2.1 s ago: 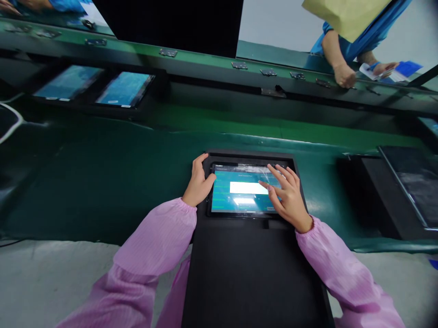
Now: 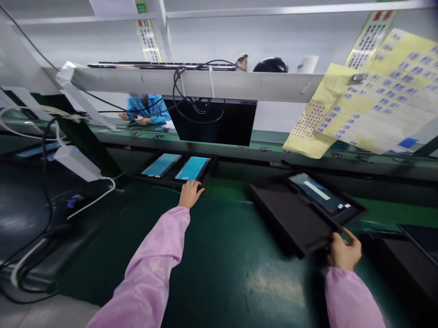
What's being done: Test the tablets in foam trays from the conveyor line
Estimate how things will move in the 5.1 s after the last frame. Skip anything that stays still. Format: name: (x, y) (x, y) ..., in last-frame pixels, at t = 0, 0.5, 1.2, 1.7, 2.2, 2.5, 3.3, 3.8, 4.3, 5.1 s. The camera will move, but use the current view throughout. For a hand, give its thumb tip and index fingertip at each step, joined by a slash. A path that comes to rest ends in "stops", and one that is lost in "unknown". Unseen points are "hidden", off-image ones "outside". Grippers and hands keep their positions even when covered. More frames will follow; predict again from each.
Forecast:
black foam tray with one tablet: (306, 210) (304, 189) (325, 196) stops
black foam tray with two tablets: (177, 169) (179, 170) (215, 202) (236, 287) (256, 316) (249, 319) (262, 309) (258, 307) stops
tablet with white stickers: (192, 169) (195, 169) (237, 201) (275, 281) (289, 281) (266, 268) (255, 251) (253, 253) (254, 251) (256, 254)
tablet with white stickers: (162, 165) (163, 165) (191, 194) (196, 275) (217, 322) outside outside outside outside outside
left hand: (202, 187)/(202, 185) (205, 189)/(201, 187) (268, 253)/(254, 243) (174, 233)/(172, 225) (171, 308)/(159, 277) outside (191, 319)/(192, 289) (233, 224)/(233, 223) (232, 224)/(234, 223) (228, 224)/(233, 224)
right hand: (330, 227)/(340, 226) (293, 191)/(291, 195) (275, 215)/(253, 222) (336, 309)/(307, 301) outside (307, 283)/(328, 266) (297, 288)/(315, 250) (262, 283)/(257, 253) outside/(266, 303) outside

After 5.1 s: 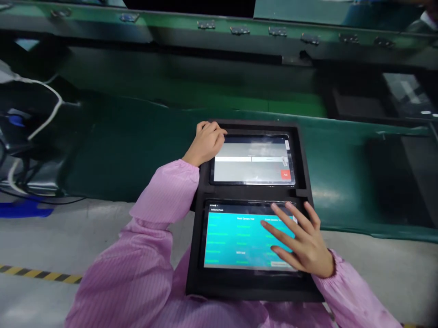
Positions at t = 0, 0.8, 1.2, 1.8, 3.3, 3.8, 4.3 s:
tablet with white stickers: (252, 160) (256, 160) (263, 156) (255, 156) (253, 160) stops
left hand: (221, 133)/(227, 136) (221, 137)/(228, 132) (207, 147)/(225, 132) (205, 124)/(216, 132) (208, 212)/(217, 200) unknown
right hand: (272, 244)/(262, 225) (244, 234)/(236, 210) (239, 277)/(235, 255) (273, 182)/(269, 166) (255, 283)/(244, 251) (275, 283)/(254, 273) unknown

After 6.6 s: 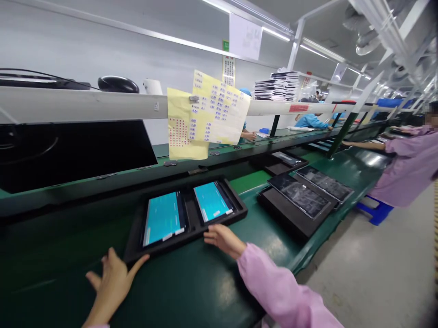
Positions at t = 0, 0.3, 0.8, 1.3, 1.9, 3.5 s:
black foam tray with two tablets: (188, 212) (189, 192) (196, 192) stops
tablet with white stickers: (212, 200) (208, 183) (213, 184) stops
tablet with white stickers: (164, 218) (171, 195) (176, 196) stops
left hand: (139, 250)/(108, 247) (149, 223)/(135, 224) (162, 225)/(162, 214) (168, 220)/(163, 219) (158, 225)/(155, 222) (154, 229)/(155, 225)
right hand: (205, 223)/(208, 227) (207, 197)/(207, 196) (203, 218)/(198, 219) (204, 216)/(199, 219) (204, 219)/(202, 221) (205, 220)/(204, 221)

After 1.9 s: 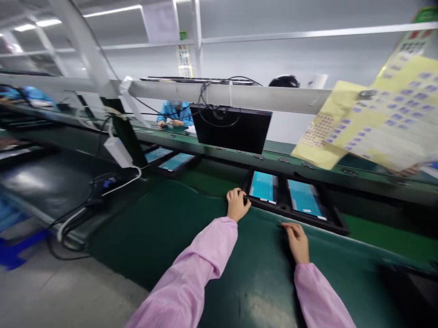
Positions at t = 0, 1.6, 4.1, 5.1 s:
black foam tray with two tablets, one marked: (168, 159) (168, 159) (236, 304) (254, 307)
tablet with white stickers: (177, 162) (177, 162) (270, 262) (256, 249)
tablet with black marker writing: (157, 154) (157, 154) (207, 314) outside
left hand: (247, 200)/(246, 196) (243, 200)/(245, 199) outside outside/(204, 285)
right hand: (287, 226)/(282, 225) (286, 227)/(283, 226) outside/(340, 324) (303, 295)/(319, 267)

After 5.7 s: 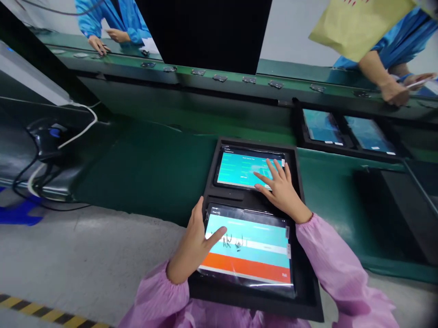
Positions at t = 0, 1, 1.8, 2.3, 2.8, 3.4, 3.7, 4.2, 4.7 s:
left hand: (222, 224)/(202, 198) (217, 223)/(201, 189) (220, 149)/(224, 151) (219, 154)/(223, 152) (211, 149)/(217, 144) (224, 184)/(218, 140) (225, 186)/(216, 142) (228, 188)/(218, 140) (209, 223)/(211, 206)
right hand: (257, 185)/(255, 174) (242, 176)/(241, 166) (280, 160)/(281, 165) (278, 163)/(283, 164) (299, 164)/(294, 156) (276, 171)/(292, 151) (279, 168)/(292, 151) (292, 163)/(317, 144) (295, 229)/(296, 221)

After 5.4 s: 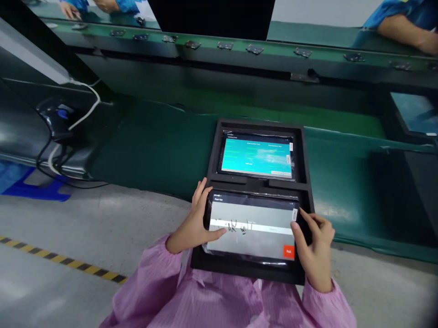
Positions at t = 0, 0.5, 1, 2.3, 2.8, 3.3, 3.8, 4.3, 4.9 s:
black foam tray with two tablets, one marked: (257, 187) (257, 187) (257, 187) (255, 190) (256, 190) (256, 190) (256, 190) (256, 190) (250, 163)
tablet with white stickers: (257, 156) (257, 156) (257, 156) (257, 156) (257, 156) (257, 156) (257, 156) (257, 156) (281, 141)
tablet with black marker writing: (252, 228) (257, 235) (256, 234) (253, 230) (253, 230) (253, 230) (253, 230) (253, 230) (231, 177)
left hand: (226, 225)/(216, 189) (222, 236)/(206, 194) (225, 243)/(204, 192) (208, 239)/(206, 206) (221, 264)/(225, 223) (258, 294)/(255, 233) (218, 266)/(229, 258) (207, 284)/(217, 255) (187, 163)/(167, 136)
right hand: (293, 224)/(298, 209) (299, 240)/(307, 217) (285, 239)/(306, 213) (234, 165)/(233, 153) (244, 158)/(241, 150) (246, 173)/(246, 159) (253, 197)/(247, 176) (231, 185)/(228, 168) (321, 160)/(328, 156)

